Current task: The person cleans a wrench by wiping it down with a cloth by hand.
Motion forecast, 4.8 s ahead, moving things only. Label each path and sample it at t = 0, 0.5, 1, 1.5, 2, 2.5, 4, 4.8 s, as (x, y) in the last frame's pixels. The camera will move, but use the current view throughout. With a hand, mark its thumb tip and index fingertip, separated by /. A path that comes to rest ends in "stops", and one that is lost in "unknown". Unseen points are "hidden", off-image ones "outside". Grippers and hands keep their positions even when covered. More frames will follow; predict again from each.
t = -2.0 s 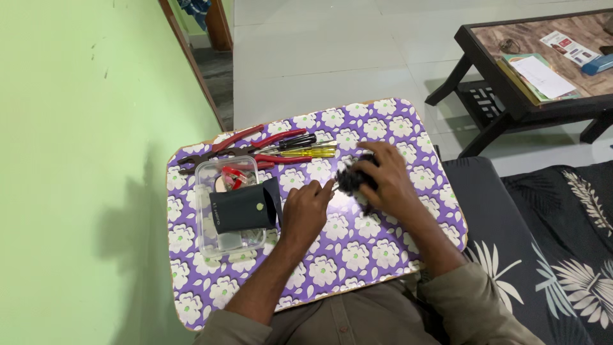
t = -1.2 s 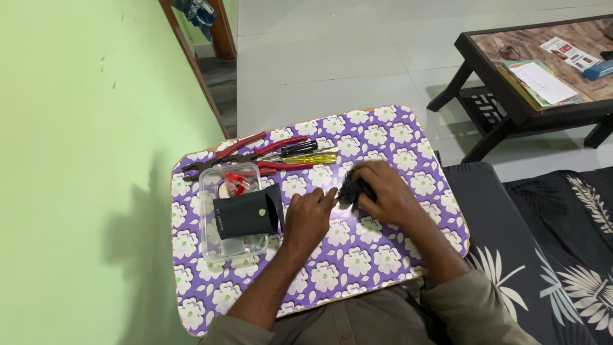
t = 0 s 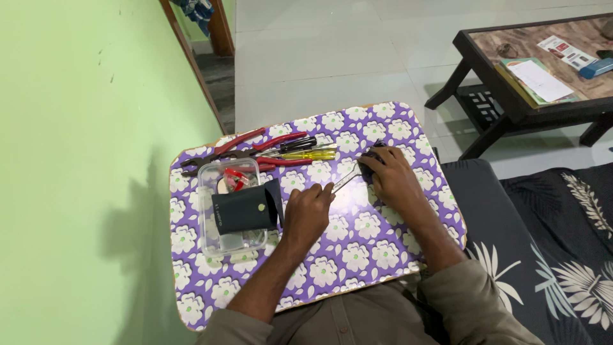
black cleaning cloth: (370, 163) (349, 189) (354, 180) (364, 172) (365, 177) (384, 165) (371, 170) (376, 172)
right hand: (376, 174)/(361, 158) (359, 194)/(344, 178) (365, 185)/(350, 168) (369, 181)/(364, 160) (371, 183)/(364, 164) (380, 157)/(381, 144) (376, 177)/(366, 157) (382, 178)/(373, 151)

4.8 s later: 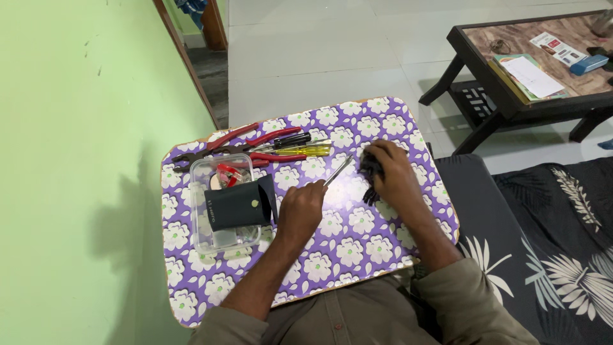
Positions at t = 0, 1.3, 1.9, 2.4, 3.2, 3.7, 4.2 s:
black cleaning cloth: (371, 169) (360, 176) (348, 188) (356, 178) (345, 190) (368, 170) (373, 166)
silver open-end wrench: (337, 172) (336, 182) (332, 186) (336, 182) (328, 187) (340, 180) (341, 180)
right hand: (376, 175)/(368, 148) (371, 179)/(349, 163) (356, 196)/(338, 172) (358, 182)/(352, 160) (345, 198)/(330, 173) (379, 171)/(363, 151) (387, 179)/(377, 144)

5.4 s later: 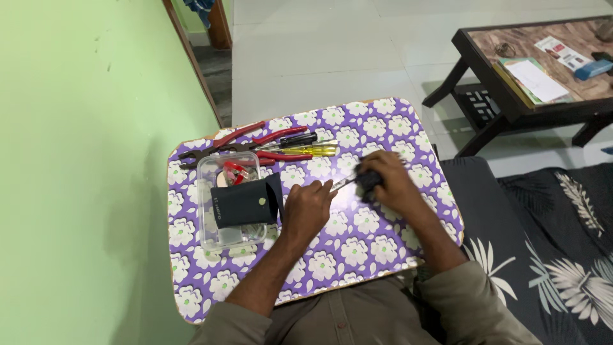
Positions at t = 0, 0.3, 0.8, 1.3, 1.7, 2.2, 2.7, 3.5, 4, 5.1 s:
black cleaning cloth: (369, 181) (352, 199) (355, 189) (342, 190) (348, 191) (354, 190) (350, 191) (362, 172) (352, 179) (339, 193)
silver open-end wrench: (343, 183) (336, 189) (339, 183) (349, 169) (352, 170) (355, 172) (333, 187) (340, 175) (335, 181) (334, 169)
left hand: (335, 194)/(331, 184) (337, 195)/(332, 185) (331, 192)/(327, 194) (330, 194)/(329, 188) (330, 191)/(329, 183) (336, 191)/(330, 191) (333, 189)/(331, 184) (328, 187)/(331, 172) (342, 205)/(330, 176) (325, 186)/(319, 188)
right hand: (379, 185)/(361, 170) (359, 199)/(350, 192) (357, 193)/(351, 187) (344, 186)/(340, 184) (346, 182)/(340, 180) (350, 179)/(342, 176) (351, 193)/(340, 179) (374, 180)/(355, 155) (363, 189)/(347, 168) (346, 194)/(331, 174)

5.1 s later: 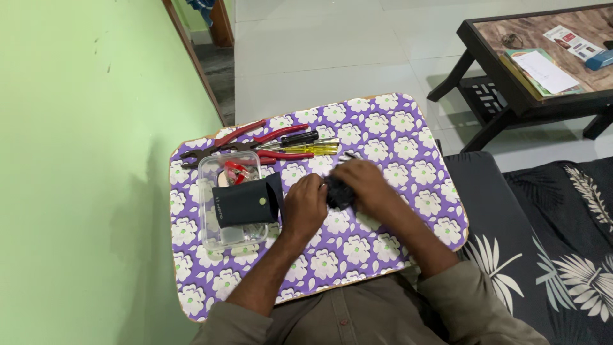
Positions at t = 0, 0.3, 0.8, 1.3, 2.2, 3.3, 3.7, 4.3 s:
black cleaning cloth: (340, 192) (386, 161) (352, 177) (363, 173) (361, 170) (367, 167) (365, 168) (346, 176)
silver open-end wrench: (334, 168) (342, 169) (343, 160) (339, 180) (342, 176) (338, 179) (338, 178) (328, 182)
left hand: (326, 185)/(320, 187) (322, 180)/(319, 184) (327, 180)/(325, 180) (332, 183)/(332, 182) (332, 188)/(330, 180) (333, 190)/(328, 184) stops
right hand: (348, 193)/(331, 173) (401, 166)/(390, 144) (360, 182)/(352, 156) (373, 172)/(362, 150) (372, 176)/(365, 155) (380, 174)/(377, 155) (375, 177)/(360, 156) (363, 193)/(340, 167)

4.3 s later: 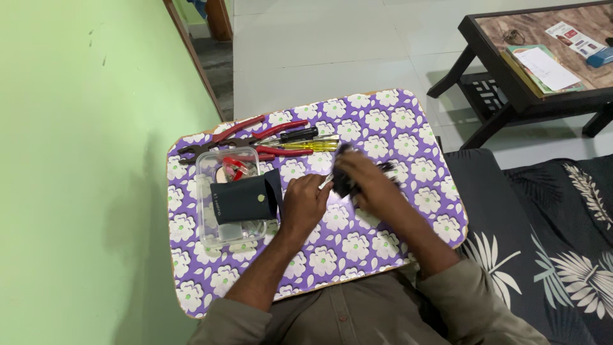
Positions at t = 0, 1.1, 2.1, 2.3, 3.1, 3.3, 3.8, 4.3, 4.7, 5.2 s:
black cleaning cloth: (346, 175) (377, 155) (316, 163) stops
silver open-end wrench: (328, 180) (338, 170) (347, 127) (332, 101) (313, 120) (309, 120) (305, 126) (320, 136) stops
dark snap-button tool pouch: (245, 197) (245, 197) (245, 197) (245, 197) (258, 193) (258, 192) (258, 192) (255, 191) (257, 194) (260, 193)
left hand: (331, 185)/(325, 183) (325, 181)/(319, 187) (348, 187)/(323, 153) (349, 223)/(347, 199) (280, 215)/(261, 171) (281, 207)/(260, 167) (282, 210)/(261, 169) (276, 210)/(254, 168) (280, 217)/(260, 173) (282, 216)/(259, 174)
right hand: (363, 191)/(340, 166) (387, 161)/(384, 141) (342, 128)/(336, 116) (337, 106)/(333, 97) (317, 121)/(315, 118) (313, 123)/(312, 119) (314, 127)/(306, 124) (273, 203)/(274, 189) (275, 200)/(268, 187) (305, 150)/(301, 145)

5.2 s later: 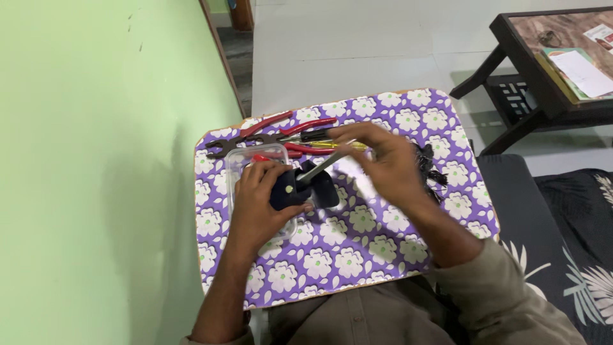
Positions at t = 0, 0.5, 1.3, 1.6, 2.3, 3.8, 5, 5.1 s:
black cleaning cloth: (425, 168) (425, 168) (425, 168) (423, 153) (408, 168) (394, 180) (411, 161) (402, 168)
silver open-end wrench: (324, 165) (393, 161) (367, 182) (367, 180) (365, 183) (363, 184) (370, 174) (369, 176)
left hand: (311, 213)/(289, 170) (328, 245)/(286, 171) (355, 182)/(370, 184) (371, 195)/(370, 184) (367, 193)/(359, 181) stops
right hand: (341, 148)/(337, 142) (418, 142)/(417, 136) (369, 212)/(373, 184) (392, 175)/(390, 152) (392, 179)/(378, 162) (386, 186)/(377, 175) (405, 162)/(395, 149) (390, 173)/(380, 163)

